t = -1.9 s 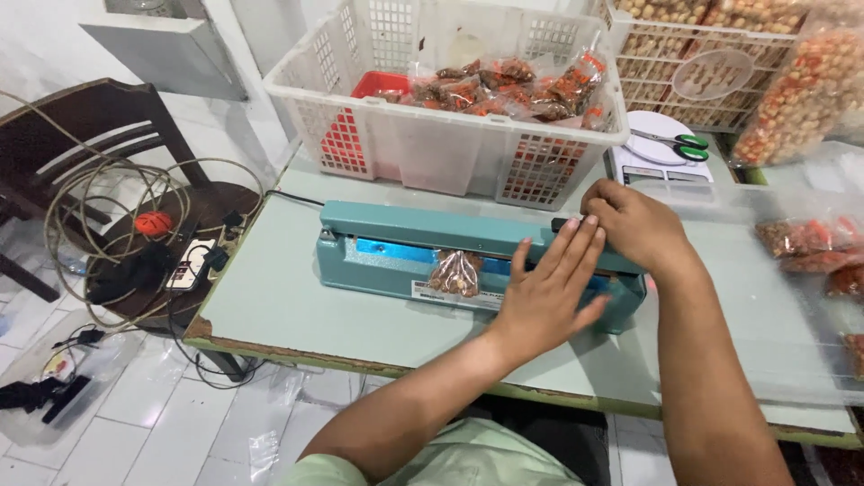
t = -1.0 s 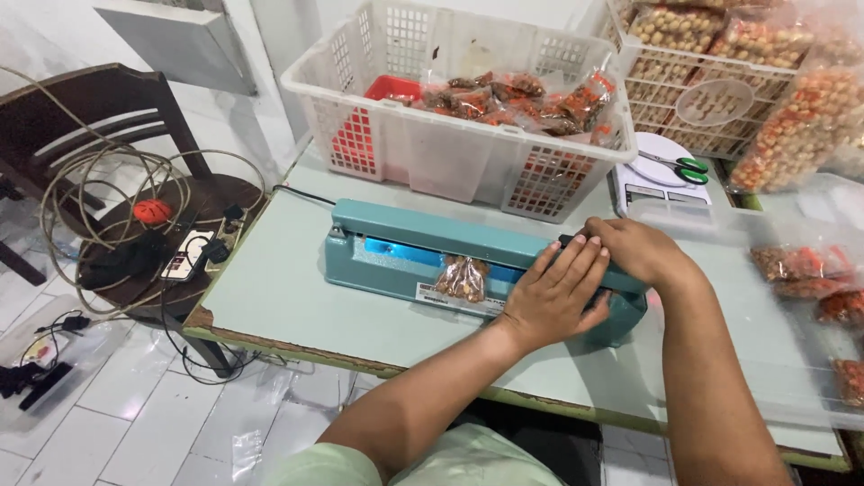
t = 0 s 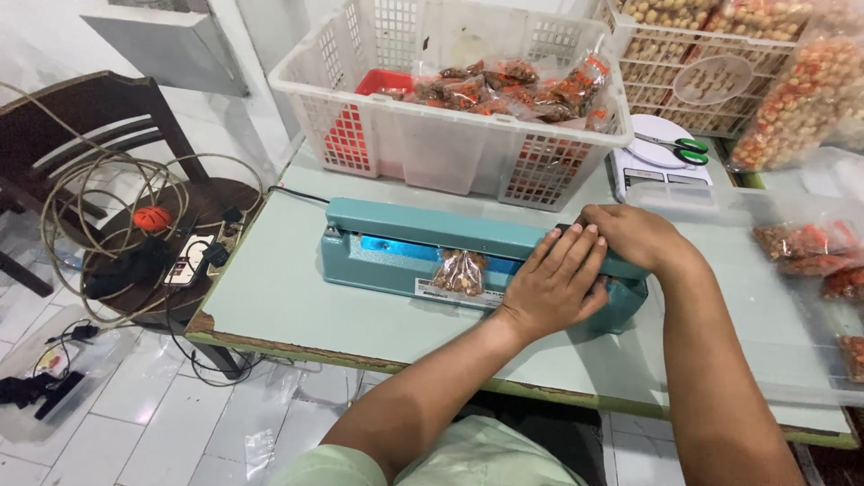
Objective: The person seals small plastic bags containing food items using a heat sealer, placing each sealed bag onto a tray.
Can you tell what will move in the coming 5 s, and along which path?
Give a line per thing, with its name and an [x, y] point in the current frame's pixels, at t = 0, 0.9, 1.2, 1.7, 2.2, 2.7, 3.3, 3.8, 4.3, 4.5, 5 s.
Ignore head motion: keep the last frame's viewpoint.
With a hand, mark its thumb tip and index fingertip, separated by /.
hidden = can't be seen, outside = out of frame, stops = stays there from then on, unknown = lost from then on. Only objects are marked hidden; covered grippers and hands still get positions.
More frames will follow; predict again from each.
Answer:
teal heat sealer with hinged arm: [483, 242] [484, 239] [483, 240] [484, 240] [484, 240] [483, 240] [484, 240] [482, 238] [485, 238] [488, 228] [496, 216]
left hand: [603, 279]/[608, 240] [601, 280]/[607, 240] [600, 280]/[608, 241] [601, 279]/[607, 241] [600, 278]/[607, 240] [596, 277]/[607, 240] [596, 278]/[607, 241] [573, 315]/[590, 275] [462, 295]/[471, 278] [463, 294]/[472, 278] [463, 283]/[465, 267]
right hand: [582, 206]/[577, 228] [584, 206]/[578, 224] [582, 206]/[577, 222] [581, 207]/[578, 226] [580, 206]/[576, 223] [579, 207]/[576, 222] [584, 209]/[578, 223] [585, 194]/[585, 201] [602, 177]/[596, 195] [623, 133]/[616, 141] [758, 196]/[758, 192]

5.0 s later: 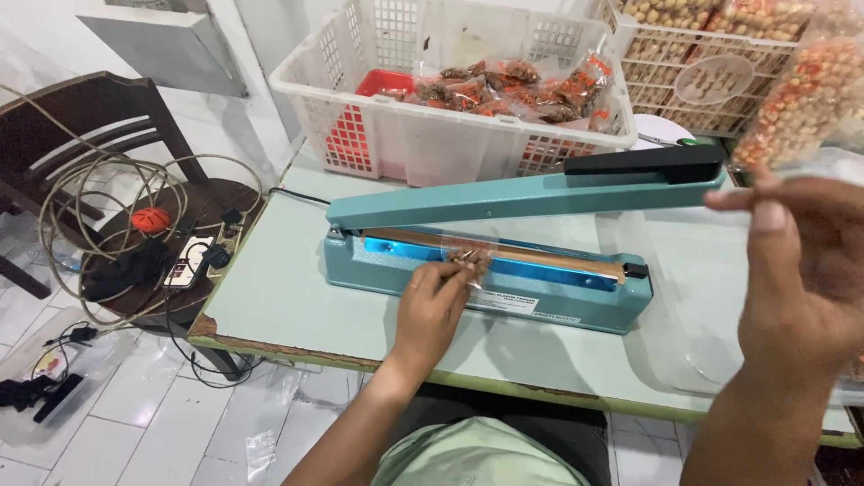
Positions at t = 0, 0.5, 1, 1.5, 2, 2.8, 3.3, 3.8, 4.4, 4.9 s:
small clear bag of brown snacks: [467, 265] [468, 281] [548, 320] [541, 332] [520, 311] [528, 304] [517, 313] [500, 328] outside hidden
left hand: [467, 283]/[469, 267] [463, 305]/[458, 297] [518, 376]/[538, 352] [529, 298]/[527, 311] [505, 287]/[506, 300] [520, 296]/[512, 273] [508, 297]/[508, 296] [500, 315]/[499, 312] [467, 305]/[485, 310] [473, 310]/[489, 313]
right hand: [767, 194]/[767, 189] [656, 304]/[650, 291] [557, 328]/[548, 306] [558, 324]/[545, 310] [588, 290]/[580, 295] [562, 287]/[534, 282] [545, 296]/[538, 298] [514, 315]/[508, 321] outside outside

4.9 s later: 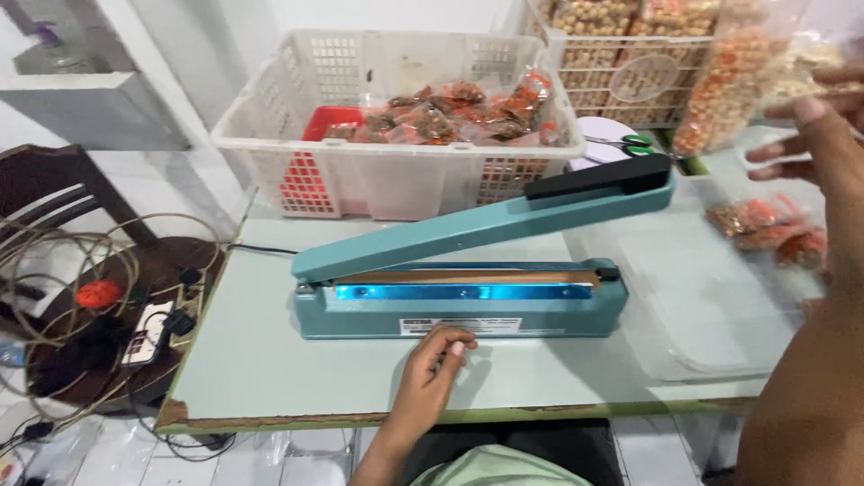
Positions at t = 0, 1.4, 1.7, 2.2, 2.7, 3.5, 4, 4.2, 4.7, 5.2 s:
small clear bag of orange-red snacks: hidden [704, 277] [544, 355] [484, 346] [496, 353] [495, 362] [495, 355] [491, 355] [488, 355] [481, 348]
left hand: [459, 344]/[475, 343] [476, 343]/[487, 344] [500, 381]/[503, 368] [483, 365]/[474, 384] [487, 377]/[480, 372] [489, 375]/[480, 379] [489, 375]/[477, 383] [486, 367]/[477, 372] [487, 362]/[487, 350] [476, 351]/[482, 343]
right hand: [806, 101]/[814, 77] [736, 286]/[733, 280] [575, 357]/[567, 354] [499, 363]/[501, 343] [494, 364]/[486, 359] [490, 373]/[474, 361] [495, 364]/[480, 359] [502, 358]/[484, 350] [494, 356]/[480, 345] [503, 347]/[492, 339]

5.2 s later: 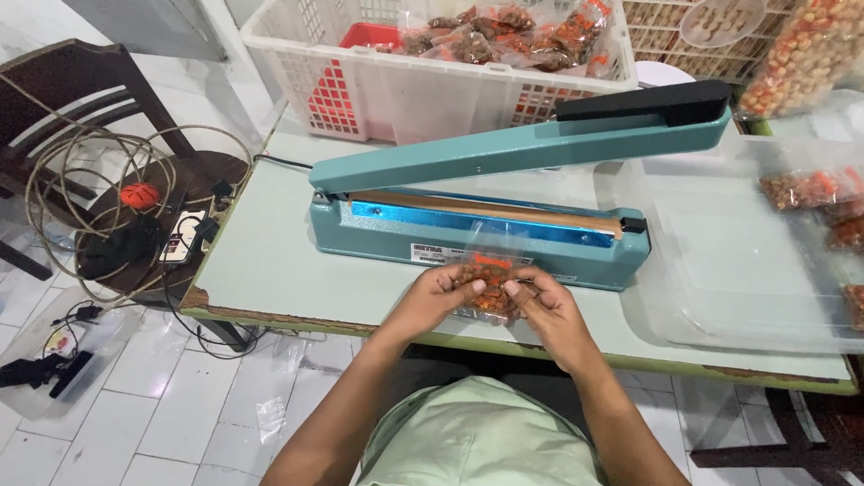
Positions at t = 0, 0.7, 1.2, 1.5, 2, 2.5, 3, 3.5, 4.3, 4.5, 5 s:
teal heat sealer with hinged arm: [495, 170] [495, 170] [495, 170] [495, 170] [495, 170] [495, 170] [495, 170] [495, 170] [488, 199] stops
small clear bag of orange-red snacks: [491, 283] [495, 293] [493, 293] [481, 284] [469, 269] [472, 252] [475, 245] [471, 242] stops
left hand: [486, 284]/[494, 279] [493, 299]/[504, 288] [492, 299]/[502, 289] [482, 283]/[491, 277] [479, 264]/[485, 271] [470, 257]/[478, 255] [470, 258]/[475, 251] [465, 255]/[475, 245] [465, 246]/[473, 239] [465, 244]/[475, 239] [433, 259]/[437, 257]
right hand: [514, 285]/[504, 277] [502, 292]/[502, 286] [512, 285]/[506, 274] [527, 279]/[511, 270] [489, 270]/[474, 246] [476, 226]/[458, 207] [485, 209]/[479, 186] [624, 165]/[572, 132] [591, 138]/[588, 156] [587, 146]/[583, 165] [586, 145]/[586, 168]

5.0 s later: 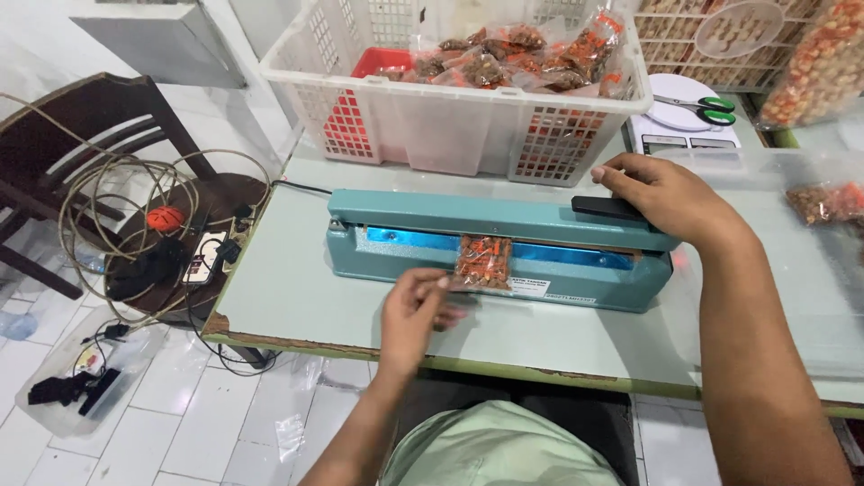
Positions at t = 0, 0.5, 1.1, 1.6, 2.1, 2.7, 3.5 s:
left hand: [445, 283]/[448, 279] [523, 350]/[505, 358] [630, 280]/[638, 221] [636, 262]/[630, 204] [606, 300]/[627, 214] stops
right hand: [596, 167]/[597, 188] [598, 168]/[597, 181] [606, 160]/[599, 181] [604, 158]/[591, 167] [588, 172]/[581, 182] [585, 173]/[585, 193] [586, 178]/[585, 197]

